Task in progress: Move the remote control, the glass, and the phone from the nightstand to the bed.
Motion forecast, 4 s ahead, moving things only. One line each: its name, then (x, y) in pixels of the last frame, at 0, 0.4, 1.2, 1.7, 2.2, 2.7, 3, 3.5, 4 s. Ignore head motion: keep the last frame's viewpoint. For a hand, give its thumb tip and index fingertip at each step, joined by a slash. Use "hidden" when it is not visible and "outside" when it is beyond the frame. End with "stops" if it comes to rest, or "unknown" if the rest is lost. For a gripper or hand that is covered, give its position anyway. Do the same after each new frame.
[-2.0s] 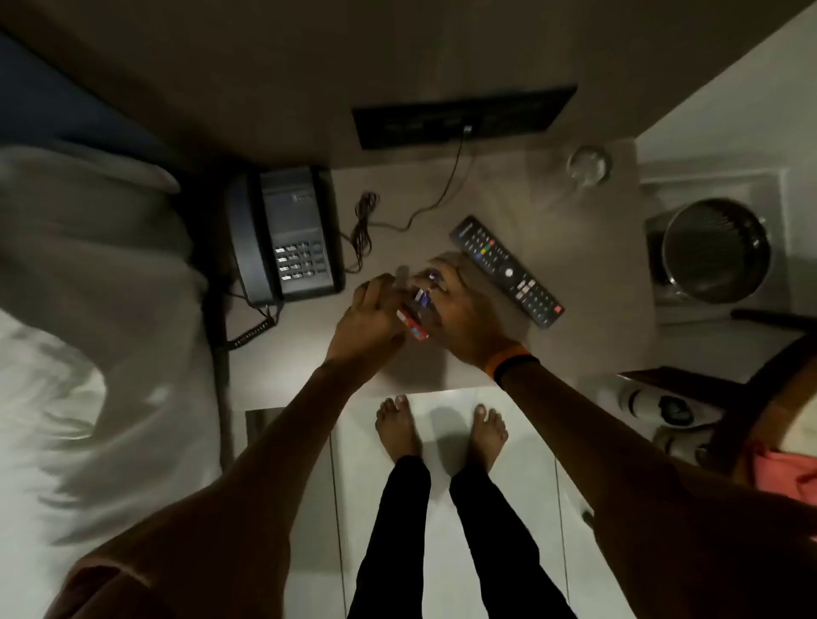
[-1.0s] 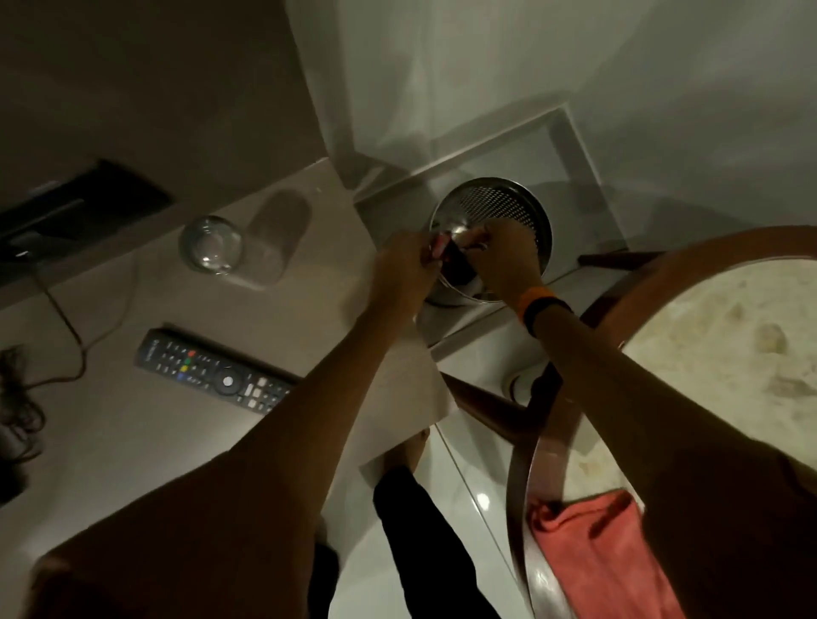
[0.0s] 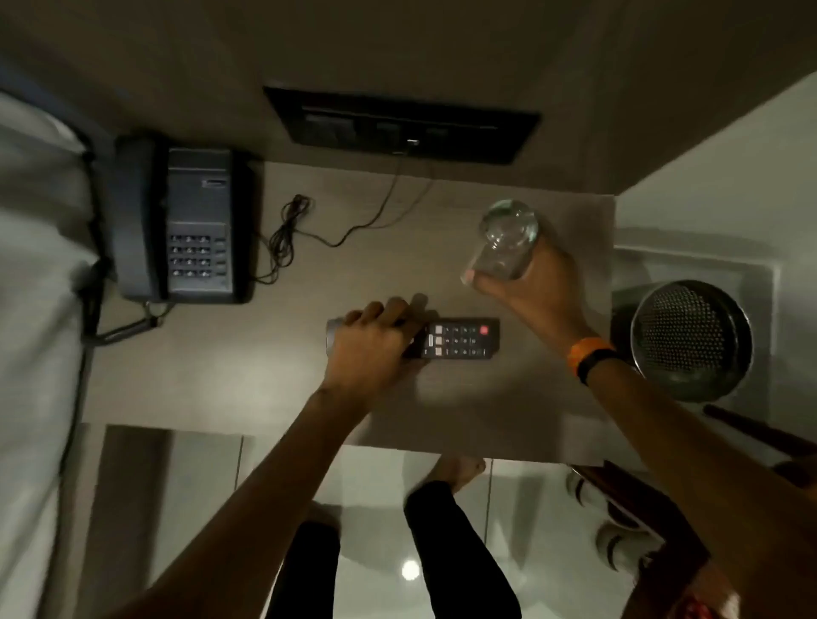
black remote control: (414, 338) outside outside outside outside outside outside outside hidden
clear drinking glass: (503, 243) (7, 390) outside outside outside outside outside outside hidden
black corded telephone: (183, 223) (183, 223) (183, 223) (183, 223) (177, 250) outside outside outside outside
left hand: (422, 356)/(419, 310) outside outside outside (126, 257)/(81, 227) outside outside outside (467, 579)/(445, 474)
right hand: (465, 273)/(495, 242) outside/(36, 397) outside (71, 295)/(100, 245) (194, 255)/(222, 228) outside outside outside (498, 548)/(558, 500)

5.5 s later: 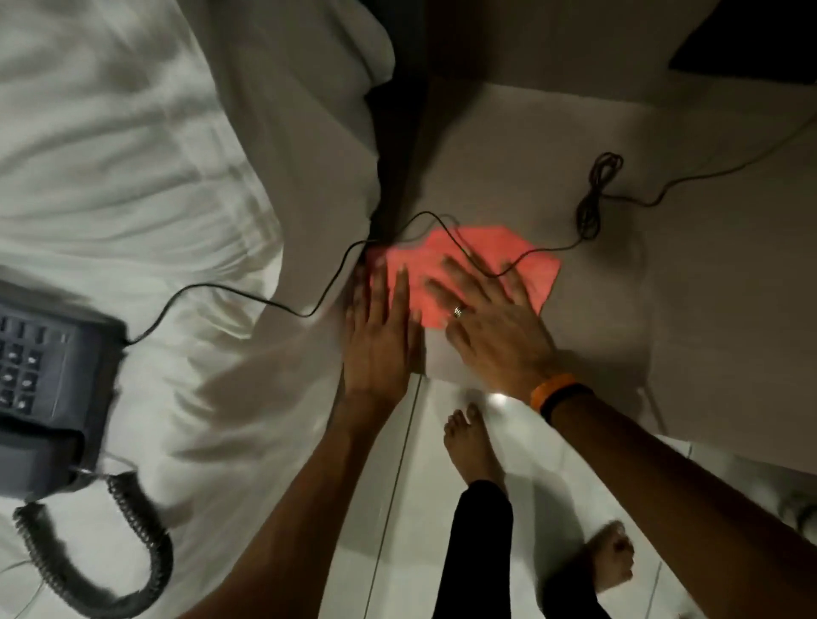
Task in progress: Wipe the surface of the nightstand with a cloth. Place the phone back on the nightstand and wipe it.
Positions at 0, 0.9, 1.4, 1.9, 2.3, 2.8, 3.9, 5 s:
black corded telephone: (51, 389) hidden hidden hidden hidden hidden hidden outside
coral red cloth: (462, 271) (586, 350) outside (793, 399) outside outside (653, 366) (706, 369)
left hand: (422, 300)/(400, 257) (554, 414)/(540, 360) (770, 205)/(778, 152) (765, 471)/(731, 405) outside outside (652, 406)/(651, 351) outside
right hand: (457, 308)/(439, 261) (586, 398)/(568, 355) (804, 224)/(796, 175) (792, 452)/(772, 405) outside outside (670, 410)/(671, 357) outside

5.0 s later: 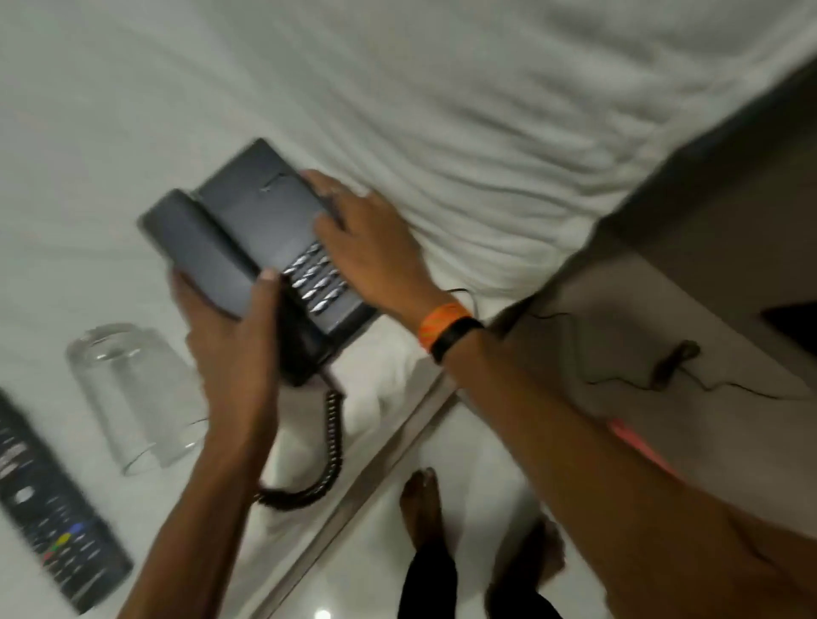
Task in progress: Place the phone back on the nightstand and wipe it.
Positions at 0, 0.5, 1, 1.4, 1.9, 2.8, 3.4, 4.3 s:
black corded telephone: (264, 255) (669, 347) (633, 359) (641, 313) stops
coral red cloth: (638, 445) (638, 445) (638, 445) (638, 445) (731, 513) (762, 281) (690, 467) (666, 540)
left hand: (272, 273)/(217, 269) (681, 390)/(618, 286) (622, 363)/(631, 303) (636, 312)/(631, 249) (643, 531)/(671, 487) (653, 276)/(662, 263) (633, 507)/(641, 475) (256, 382)/(169, 340)
right hand: (334, 217)/(327, 167) (702, 426)/(789, 341) (641, 410)/(694, 366) (644, 351)/(702, 316) (680, 532)/(694, 492) (682, 296)/(683, 255) (680, 506)/(667, 473) (325, 353)/(310, 292)

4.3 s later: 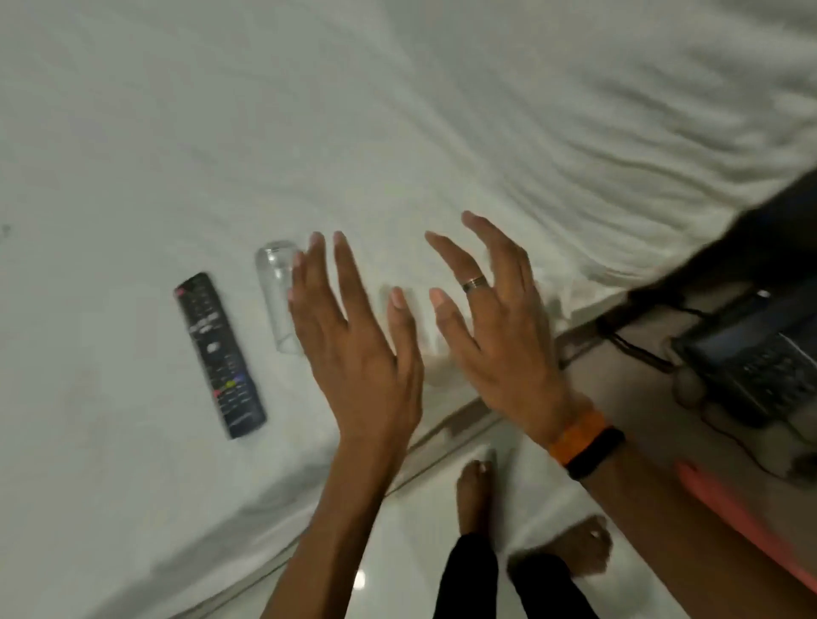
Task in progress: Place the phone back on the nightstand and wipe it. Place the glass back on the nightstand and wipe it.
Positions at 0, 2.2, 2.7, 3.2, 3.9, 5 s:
clear drinking glass: (281, 294) hidden outside outside outside hidden
coral red cloth: (740, 517) hidden hidden outside (810, 597) (810, 597)

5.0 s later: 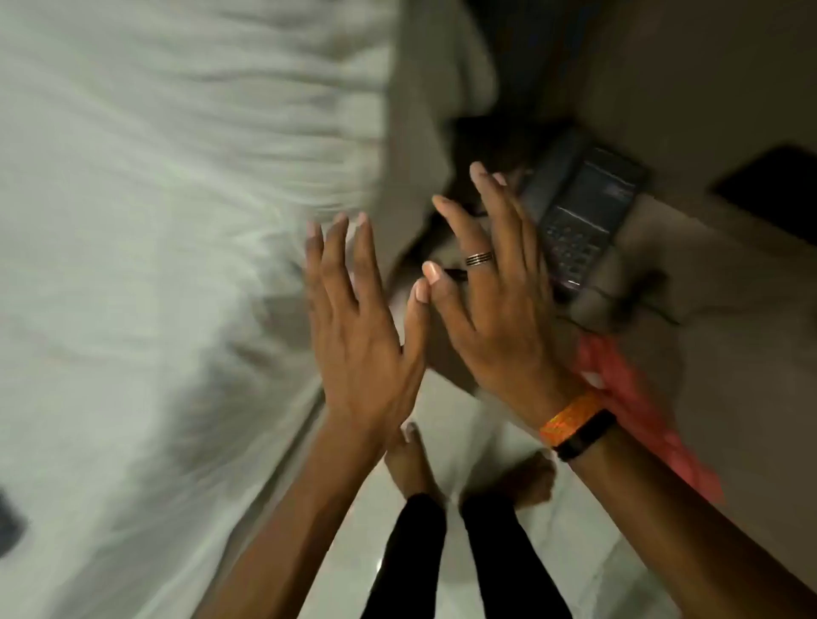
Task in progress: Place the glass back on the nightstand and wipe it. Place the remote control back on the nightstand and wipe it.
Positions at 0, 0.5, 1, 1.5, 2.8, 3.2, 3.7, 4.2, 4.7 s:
black remote control: (8, 523) outside outside (511, 351) (583, 489) (564, 480) (736, 413) (705, 398) (713, 399)
coral red cloth: (641, 411) (641, 411) (641, 411) (640, 440) (586, 366) (572, 378) (575, 385) (575, 385) (568, 411)
left hand: (411, 278)/(354, 224) outside outside/(32, 299) (499, 321)/(531, 332) (593, 368)/(625, 389) (565, 417)/(584, 450) (738, 379)/(740, 392) (710, 374)/(716, 375) (556, 428)/(577, 393)
right hand: (432, 262)/(444, 203) outside (41, 330)/(30, 283) (572, 387)/(565, 349) (606, 385)/(608, 351) (602, 355)/(596, 334) (760, 417)/(748, 406) (726, 402)/(718, 395) (570, 463)/(600, 422)

